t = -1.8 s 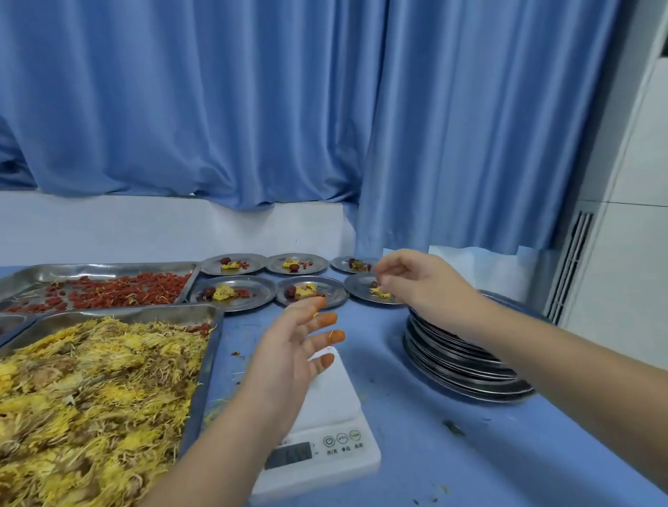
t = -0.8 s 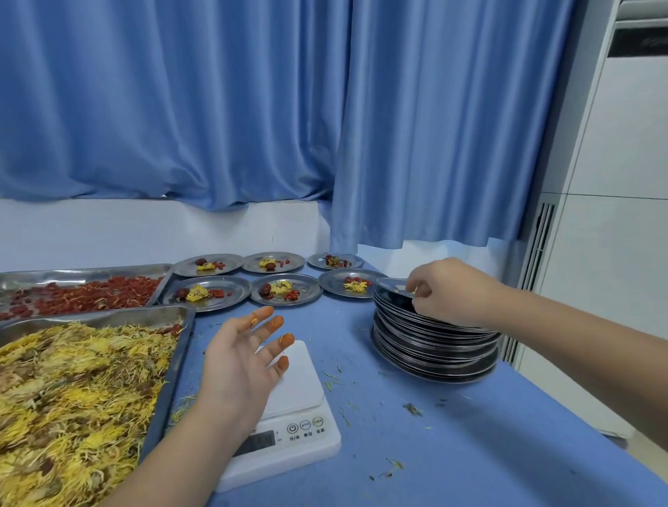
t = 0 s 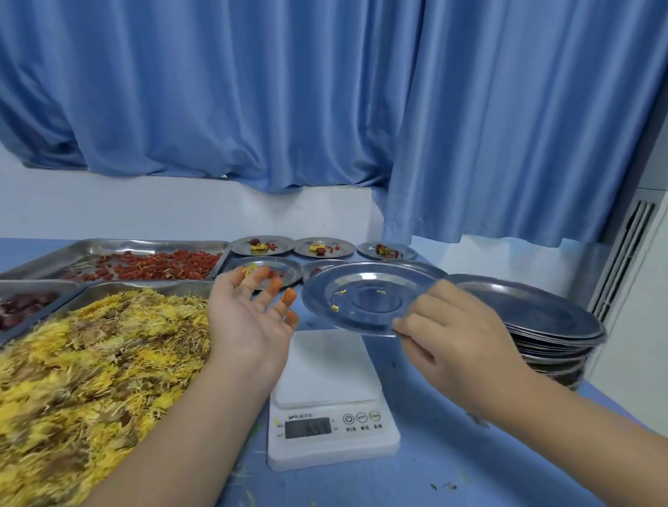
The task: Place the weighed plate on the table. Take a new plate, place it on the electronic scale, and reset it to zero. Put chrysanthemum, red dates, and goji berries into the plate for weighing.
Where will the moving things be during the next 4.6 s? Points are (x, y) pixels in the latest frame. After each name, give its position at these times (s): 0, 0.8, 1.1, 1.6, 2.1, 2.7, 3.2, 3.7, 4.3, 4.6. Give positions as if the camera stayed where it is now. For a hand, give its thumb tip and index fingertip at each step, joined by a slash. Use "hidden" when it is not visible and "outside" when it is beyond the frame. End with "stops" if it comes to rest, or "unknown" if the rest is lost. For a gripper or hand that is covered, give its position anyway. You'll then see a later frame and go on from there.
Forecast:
shiny steel plate: (372, 297) (324, 348) stops
dried yellow chrysanthemum: hidden hidden hidden hidden hidden hidden hidden hidden (151, 297) (195, 292)
left hand: (250, 267)/(277, 268) (208, 264)/(231, 260) (217, 264)/(239, 263) (227, 266)/(252, 266) (248, 261)/(271, 267) (302, 275)/(311, 272) (111, 288)/(132, 280) (94, 323)/(99, 298) (153, 287)/(155, 279) (181, 298)/(202, 276)
right hand: (411, 315)/(411, 327) (369, 388)/(369, 379) (394, 392)/(388, 395) (376, 437)/(373, 429) (369, 402)/(374, 410) (376, 353)/(424, 374) (334, 373)/(377, 399) (341, 368)/(387, 386) (345, 367)/(396, 384) (350, 356)/(404, 375)

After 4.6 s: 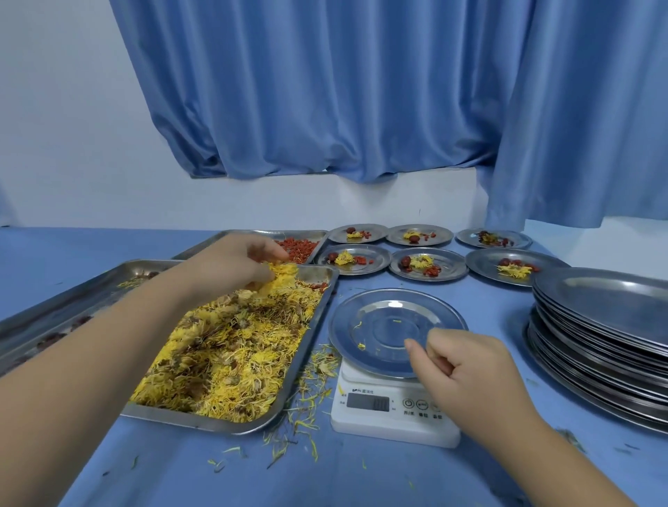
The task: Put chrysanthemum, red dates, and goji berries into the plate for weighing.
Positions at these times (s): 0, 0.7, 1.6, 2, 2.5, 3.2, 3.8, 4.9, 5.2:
dried yellow chrysanthemum: (283, 274) (393, 326) stops
dried red date: hidden hidden hidden hidden hidden (210, 271) (356, 321) (362, 330) (362, 330)
left hand: (271, 278)/(287, 261) (394, 311)/(408, 301) (151, 260)/(156, 271) (154, 286)/(178, 280) (154, 298)/(176, 293) (211, 277)/(212, 273) (353, 322)/(366, 312) (260, 234)/(263, 233) (283, 248)/(290, 251)
right hand: (409, 343)/(457, 370) (443, 320)/(495, 352) (269, 353)/(268, 340) (280, 339)/(277, 326) (276, 341)/(274, 336) (324, 315)/(312, 314) (440, 278)/(427, 275) (372, 230)/(368, 234) (378, 242)/(376, 248)

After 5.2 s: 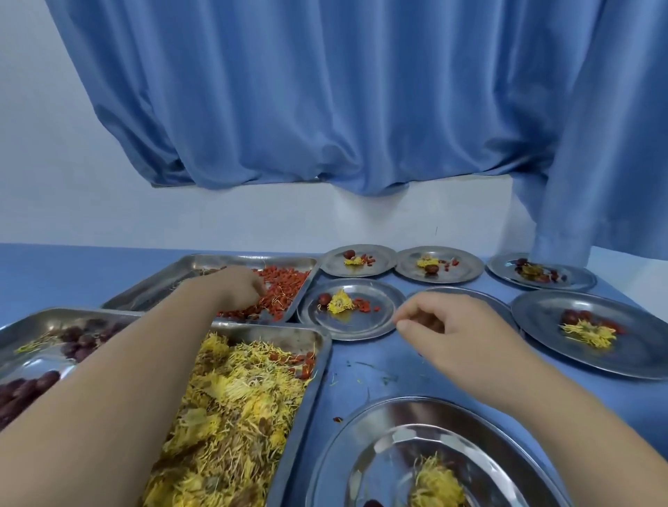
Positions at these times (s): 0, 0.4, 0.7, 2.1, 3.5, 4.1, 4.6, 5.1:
pinch of goji berries: hidden hidden hidden (253, 303) (384, 443) (387, 463) stops
left hand: (254, 293)/(266, 295) (267, 312)/(288, 325) (259, 318)/(277, 323) (257, 302)/(265, 293) (398, 432)/(416, 409) (396, 398)/(403, 382) (323, 293)/(321, 278) (260, 292)/(280, 284)
right hand: (397, 319)/(393, 331) (407, 313)/(409, 335) (412, 309)/(415, 331) (422, 305)/(425, 326) outside outside (502, 319)/(491, 344) (482, 332)/(486, 363)

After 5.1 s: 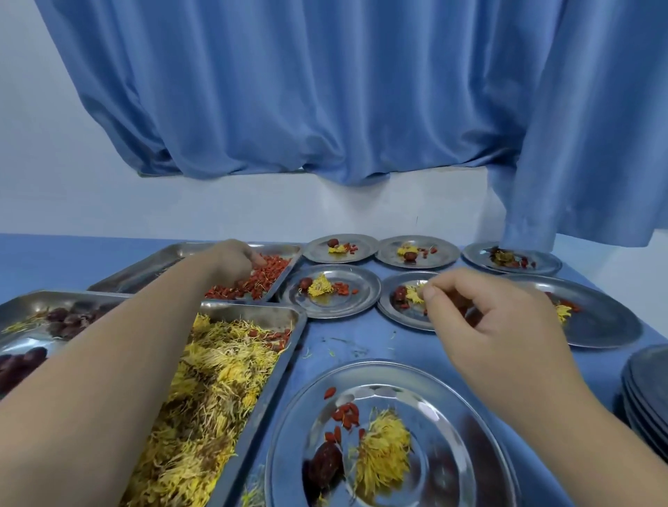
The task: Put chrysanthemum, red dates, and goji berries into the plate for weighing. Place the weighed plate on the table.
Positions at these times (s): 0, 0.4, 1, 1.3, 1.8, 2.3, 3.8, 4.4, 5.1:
shiny steel plate: (389, 455) (389, 455) (389, 455) (389, 455) (389, 455) (389, 455) (392, 453) (388, 399) (355, 223)
left hand: (241, 274)/(260, 266) (247, 275)/(253, 267) (247, 283)/(260, 266) (253, 273)/(262, 261) (254, 267)/(253, 276) (276, 263)/(268, 264) (311, 383)/(322, 392) (262, 285)/(291, 301) (119, 195)/(175, 197)
right hand: (426, 293)/(427, 319) (422, 298)/(427, 325) (419, 294)/(421, 321) (421, 295)/(417, 319) (413, 301)/(409, 327) (412, 307)/(411, 332) (505, 468)/outside (494, 446)/(488, 459) (397, 237)/(393, 235)

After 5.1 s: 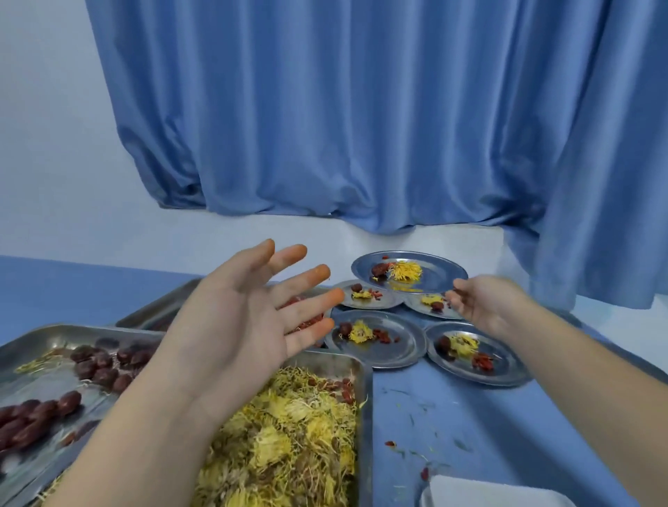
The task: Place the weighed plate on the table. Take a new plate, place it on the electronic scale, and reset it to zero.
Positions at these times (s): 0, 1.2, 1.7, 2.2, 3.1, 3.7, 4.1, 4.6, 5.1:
shiny steel plate: (409, 273) hidden hidden (365, 289) stops

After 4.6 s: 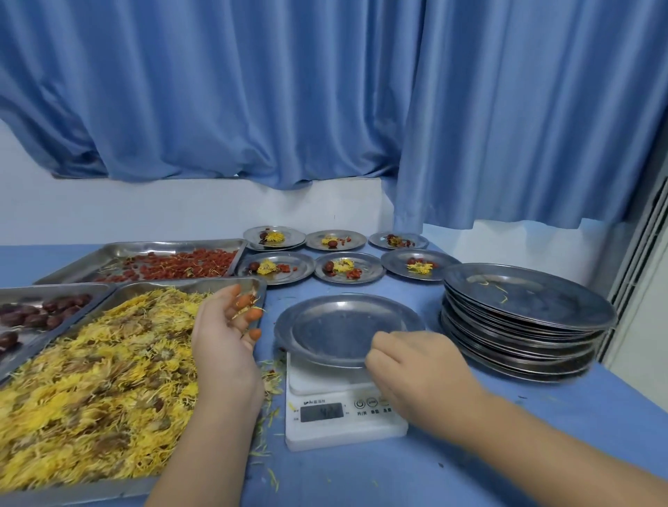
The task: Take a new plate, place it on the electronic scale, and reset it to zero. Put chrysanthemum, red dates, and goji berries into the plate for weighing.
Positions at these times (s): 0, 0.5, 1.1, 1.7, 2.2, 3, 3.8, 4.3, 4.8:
dried yellow chrysanthemum: hidden hidden hidden hidden hidden hidden hidden (190, 316) (188, 289)
left hand: (227, 292)/(238, 283) (236, 291)/(246, 284) (249, 292)/(260, 286) (255, 290)/(265, 285) (272, 289)/(282, 287) (200, 275)/(208, 261) (176, 297)/(177, 300) (195, 328)/(204, 314) (201, 289)/(201, 285)
right hand: (397, 367)/(390, 372) (363, 384)/(377, 393) (402, 444)/(389, 402) (384, 396)/(401, 390) (401, 329)/(407, 307) (382, 342)/(377, 332) (384, 341)/(376, 337) (388, 332)/(392, 348) (395, 329)/(407, 357)

